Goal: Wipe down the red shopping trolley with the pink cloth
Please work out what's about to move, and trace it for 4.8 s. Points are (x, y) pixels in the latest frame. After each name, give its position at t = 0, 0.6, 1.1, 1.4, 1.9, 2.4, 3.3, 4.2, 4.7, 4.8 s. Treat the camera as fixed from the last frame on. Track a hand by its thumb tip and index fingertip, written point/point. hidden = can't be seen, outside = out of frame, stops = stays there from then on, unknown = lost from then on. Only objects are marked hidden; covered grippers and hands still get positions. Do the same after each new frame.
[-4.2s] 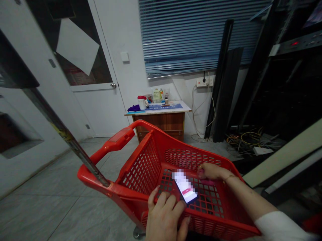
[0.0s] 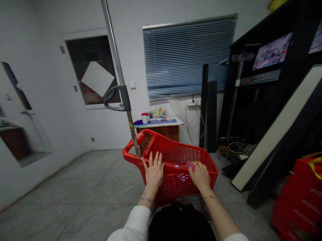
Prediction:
pink cloth: (191, 166) (195, 166) (199, 166) (170, 164) (177, 165) (190, 166) (175, 166) (189, 165) stops
right hand: (190, 166)/(191, 163) (194, 166)/(195, 164) (199, 166)/(199, 165) (170, 164)/(171, 161) (178, 164)/(179, 162) (189, 165)/(190, 164) (175, 166)/(175, 163) (189, 164)/(189, 161) (189, 165)/(188, 162) (187, 164)/(186, 161)

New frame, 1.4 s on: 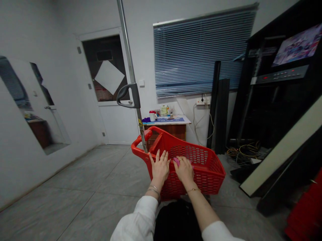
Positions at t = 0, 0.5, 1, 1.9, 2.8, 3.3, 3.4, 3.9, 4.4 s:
pink cloth: (177, 161) (183, 163) (196, 164) (181, 163) (196, 163) (194, 163) (194, 162) (193, 164) (187, 164)
right hand: (177, 161)/(177, 158) (184, 161)/(185, 159) (195, 163)/(196, 162) (182, 163)/(181, 160) (195, 163)/(195, 159) (195, 164)/(195, 161) (193, 162)/(193, 159) (194, 164)/(194, 161) (188, 164)/(186, 161)

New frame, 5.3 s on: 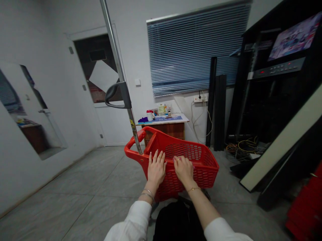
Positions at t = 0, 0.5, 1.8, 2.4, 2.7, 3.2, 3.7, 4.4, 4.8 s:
red shopping trolley: (174, 163) (175, 164) (172, 164) (180, 166) (183, 166) (183, 165) (183, 165) (180, 165) (176, 164)
pink cloth: (176, 159) (185, 163) (178, 163) (207, 168) (181, 163) (179, 162) (187, 164) (194, 170) (194, 163)
left hand: (167, 162)/(166, 153) (169, 162)/(168, 153) (164, 163)/(164, 154) (171, 163)/(172, 154) stops
right hand: (178, 160)/(177, 157) (186, 163)/(185, 160) (179, 162)/(178, 160) (205, 166)/(206, 166) (180, 161)/(180, 160) (179, 163)/(179, 159) (188, 165)/(189, 161) (178, 163)/(176, 157) (192, 163)/(191, 159)

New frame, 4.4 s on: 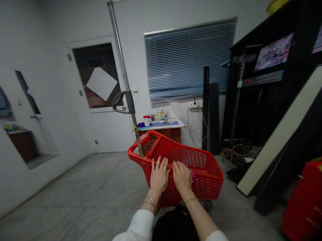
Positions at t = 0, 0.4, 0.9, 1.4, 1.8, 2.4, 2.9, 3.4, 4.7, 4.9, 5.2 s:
pink cloth: (191, 175) (191, 168) (190, 168) (192, 168) (175, 166) (176, 166) (175, 165) (189, 166) (178, 165) (176, 167) (187, 167)
right hand: (175, 168)/(173, 162) (188, 168)/(188, 164) (191, 168)/(191, 164) (192, 168)/(193, 165) (174, 167)/(174, 163) (174, 167)/(174, 162) (177, 166)/(176, 163) (188, 167)/(189, 164) (179, 167)/(178, 162) (178, 169)/(177, 163) (187, 166)/(187, 163)

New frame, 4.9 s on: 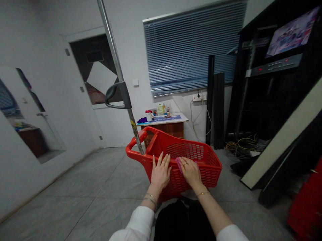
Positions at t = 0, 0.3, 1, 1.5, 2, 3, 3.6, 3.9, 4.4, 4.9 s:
red shopping trolley: (176, 163) (175, 162) (174, 163) (172, 159) (171, 155) (175, 155) stops
pink cloth: (179, 162) (190, 161) (211, 167) (193, 177) (181, 174) (199, 178) (193, 177) (202, 177) (203, 175) (205, 175)
left hand: (172, 166)/(171, 155) (172, 166)/(172, 155) (173, 167)/(171, 155) (182, 168)/(181, 161) (175, 178)/(172, 168) (172, 177)/(170, 167) (171, 177)/(170, 167) (174, 178)/(172, 166) stops
right hand: (181, 163)/(179, 158) (190, 161)/(190, 158) (213, 165)/(210, 162) (197, 167)/(193, 166) (180, 174)/(179, 171) (179, 173)/(178, 172) (175, 175)/(173, 172) (185, 172)/(183, 169) (185, 170)/(184, 169) (187, 170)/(186, 169)

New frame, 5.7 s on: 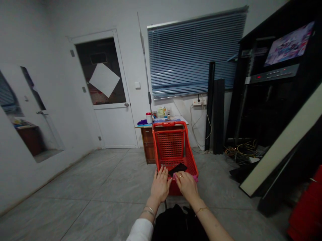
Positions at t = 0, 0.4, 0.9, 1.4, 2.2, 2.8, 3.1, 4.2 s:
red shopping trolley: (174, 157) (173, 155) (173, 156) (174, 156) (173, 156) (172, 161) (177, 162) (197, 169)
pink cloth: (194, 178) (193, 178) (195, 179) (195, 178) (188, 177) (169, 167) (177, 167) (192, 172)
left hand: (171, 179)/(170, 169) (172, 179)/(171, 170) (172, 178)/(171, 170) (172, 178)/(170, 169) (172, 176)/(170, 169) (155, 174)/(155, 168) (154, 176)/(154, 169) (166, 171)/(165, 162)
right hand: (177, 175)/(176, 174) (177, 175)/(175, 174) (179, 174)/(177, 174) (179, 174)/(177, 174) (189, 172)/(189, 175) (171, 162)/(169, 163) (162, 168)/(162, 169) (173, 169)/(172, 164)

